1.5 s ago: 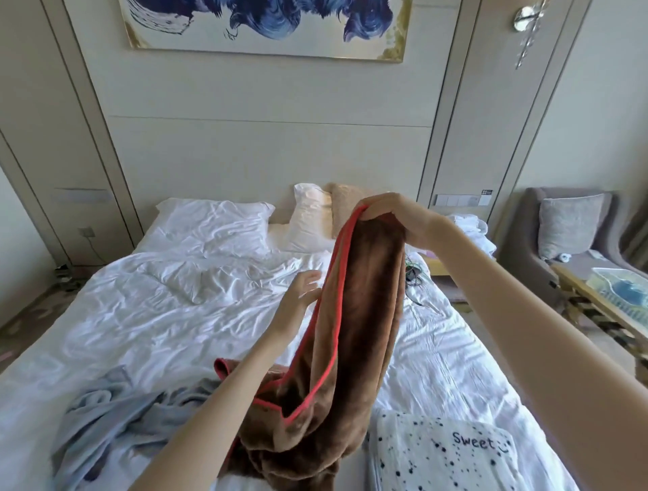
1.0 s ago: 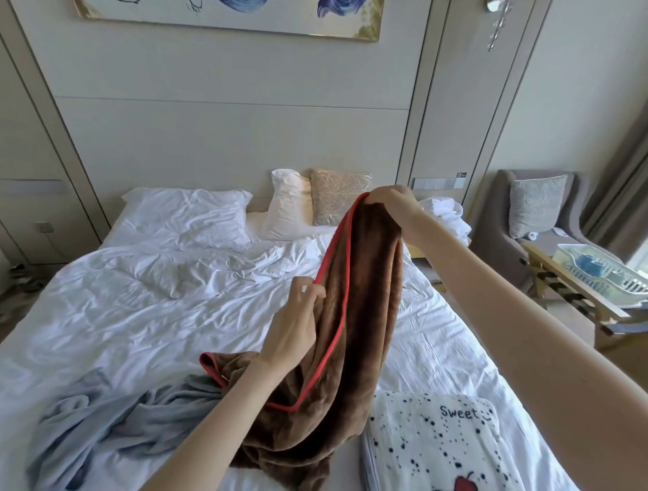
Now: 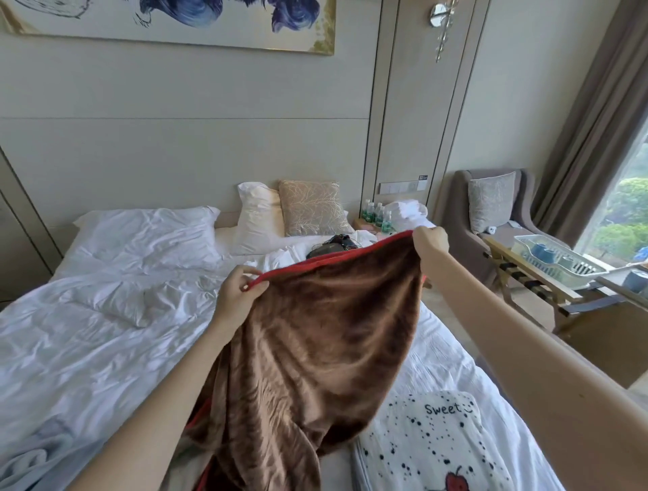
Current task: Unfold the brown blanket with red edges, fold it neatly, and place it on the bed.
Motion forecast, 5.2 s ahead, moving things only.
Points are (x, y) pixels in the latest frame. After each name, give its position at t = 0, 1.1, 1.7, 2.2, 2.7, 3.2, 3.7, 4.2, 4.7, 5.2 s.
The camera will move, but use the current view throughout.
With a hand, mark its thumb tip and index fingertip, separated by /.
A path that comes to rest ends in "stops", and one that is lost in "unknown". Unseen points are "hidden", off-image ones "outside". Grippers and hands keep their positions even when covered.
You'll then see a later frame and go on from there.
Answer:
brown blanket with red edges: (314, 359) (299, 374) (292, 379) (280, 383) outside outside outside outside outside outside
left hand: (267, 285)/(262, 279) (266, 332)/(267, 311) (193, 373)/(194, 376) (158, 332)/(171, 324) outside unknown
right hand: (417, 236)/(414, 236) (349, 230)/(346, 234) (359, 253)/(355, 255) (359, 274)/(357, 274) (404, 182)/(392, 177) unknown

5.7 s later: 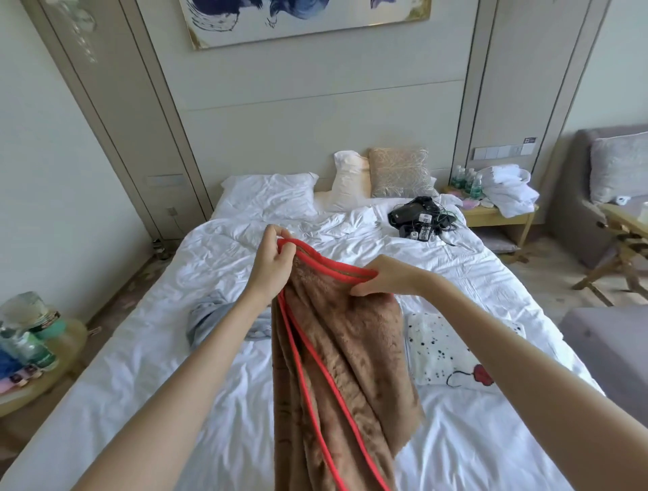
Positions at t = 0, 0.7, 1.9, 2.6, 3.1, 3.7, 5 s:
brown blanket with red edges: (339, 385) (352, 437) outside (291, 258) (298, 48) (285, 265) (287, 437)
left hand: (288, 244)/(292, 240) (241, 275)/(242, 271) outside (165, 117)/(175, 138) outside (199, 240)/(205, 247) outside
right hand: (349, 292)/(369, 293) (457, 337)/(461, 338) outside (384, 103)/(373, 90) outside (360, 236)/(370, 233) outside

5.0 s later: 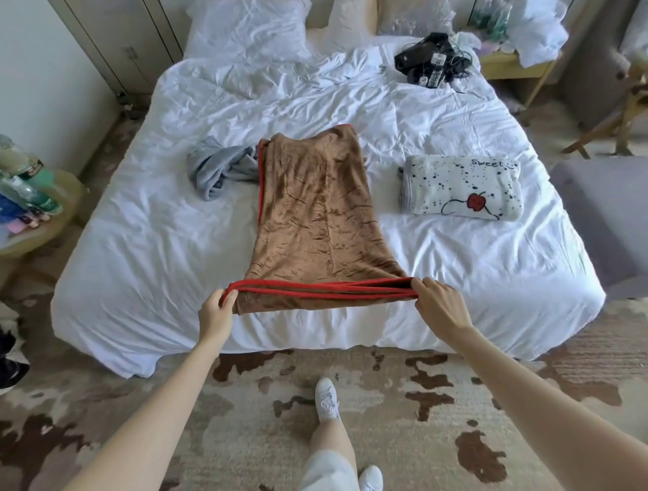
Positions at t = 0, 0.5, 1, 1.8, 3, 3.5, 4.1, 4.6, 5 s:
brown blanket with red edges: (316, 223) (315, 204) (316, 208) (317, 201) (312, 173) (313, 175) (309, 163) (308, 138) (309, 132)
left hand: (233, 291)/(236, 301) (256, 235)/(253, 244) (271, 258)/(266, 268) (268, 243)/(263, 253) (267, 182)/(265, 187) (273, 169)/(265, 174) (271, 167)/(268, 178) (256, 122)/(262, 137) (267, 117)/(262, 122)
right hand: (425, 299)/(419, 291) (399, 239)/(387, 231) (372, 255)/(377, 262) (373, 246)/(377, 250) (352, 176)/(354, 175) (353, 177)/(367, 177) (355, 160)/(360, 173) (347, 125)/(356, 131) (347, 118)/(356, 122)

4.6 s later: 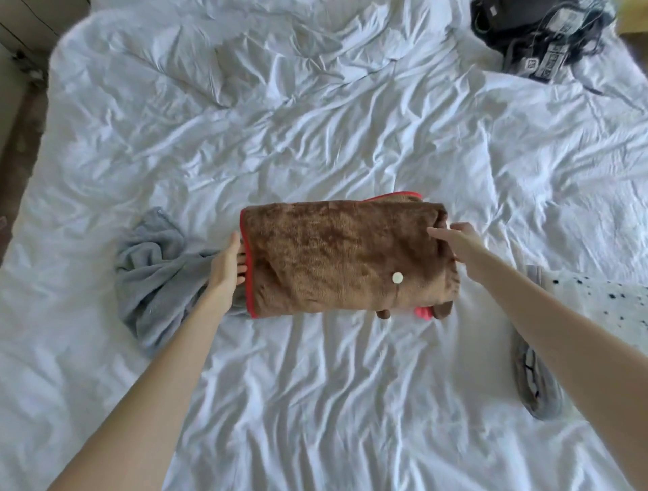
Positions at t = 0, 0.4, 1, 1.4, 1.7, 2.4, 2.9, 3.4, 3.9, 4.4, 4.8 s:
brown blanket with red edges: (346, 256) (348, 245) (350, 254) (351, 237) (377, 124) (386, 240) (381, 244) (376, 241) (378, 249) (370, 252) (385, 256)
left hand: (237, 231)/(252, 246) (258, 212)/(250, 218) (288, 202)/(277, 222) (283, 188)/(283, 201) (275, 132)/(270, 109) (364, 292)/(357, 249) (333, 299)/(346, 282) (311, 269)/(328, 270) (381, 239)/(381, 214) (323, 239)/(302, 219) (340, 239)/(328, 245)
right hand: (426, 231)/(438, 231) (423, 207)/(435, 207) (400, 204)/(405, 216) (427, 188)/(429, 191) (502, 136)/(517, 94) (461, 288)/(453, 264) (492, 304)/(482, 276) (487, 303)/(483, 286) (411, 240)/(415, 216) (452, 258)/(471, 237) (457, 256)/(458, 261)

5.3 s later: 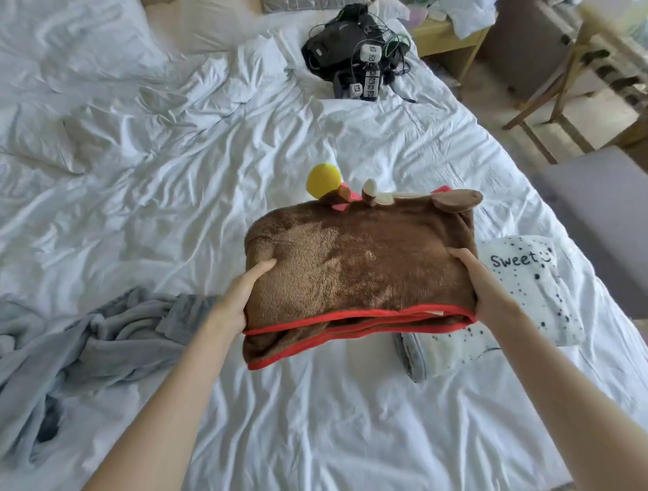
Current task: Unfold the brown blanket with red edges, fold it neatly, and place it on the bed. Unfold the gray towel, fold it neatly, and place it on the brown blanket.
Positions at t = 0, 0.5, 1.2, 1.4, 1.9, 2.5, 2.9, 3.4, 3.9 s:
brown blanket with red edges: (359, 271) (495, 285) (478, 298) (471, 297) (452, 285) stops
gray towel: (91, 349) (91, 349) (91, 349) (91, 349) (91, 349) (91, 349) (62, 365) (72, 372) (128, 377)
left hand: (279, 262)/(281, 268) (451, 272)/(431, 283) (426, 292)/(409, 300) (425, 289)/(400, 298) (367, 302)/(365, 310) (134, 387)/(134, 377) (132, 343)/(111, 323) (166, 370)/(153, 380) (235, 383)/(226, 394)
right hand: (443, 248)/(437, 255) (611, 257)/(591, 262) (589, 271)/(597, 285) (581, 274)/(587, 279) (510, 282)/(518, 266) (234, 366)/(239, 346) (189, 344)/(184, 317) (261, 333)/(261, 332) (266, 388)/(255, 346)

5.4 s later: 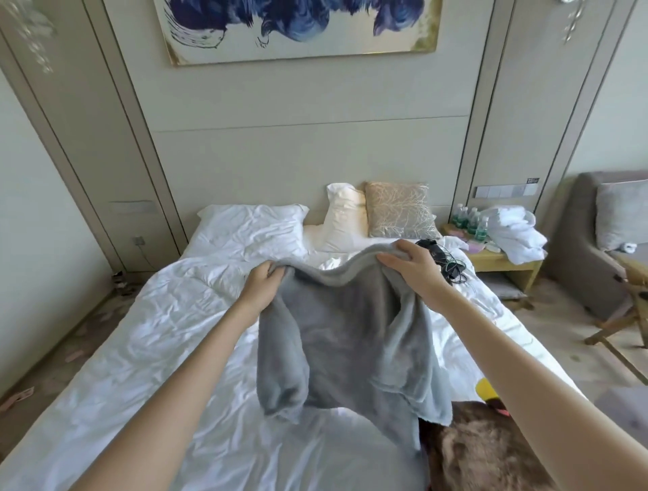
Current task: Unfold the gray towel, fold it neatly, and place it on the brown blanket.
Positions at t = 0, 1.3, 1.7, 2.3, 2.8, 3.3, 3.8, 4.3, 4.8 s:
gray towel: (344, 339) (353, 333) (365, 344) (375, 348) (368, 357) (357, 343) (363, 347) (371, 343) (367, 341)
left hand: (282, 267)/(287, 274) (314, 245)/(314, 250) (355, 251)/(352, 251) (293, 297)/(294, 298) (328, 269)/(330, 278) (350, 236)/(360, 246) (340, 246)/(352, 251) (339, 254)/(354, 251) (324, 236)/(329, 237)
right hand: (378, 254)/(384, 259) (388, 252)/(393, 251) (372, 254)/(376, 260) (416, 255)/(407, 253) (397, 256)/(404, 248) (352, 265)/(362, 242) (362, 246)/(369, 244) (375, 234)/(379, 231) (367, 242)/(373, 245)

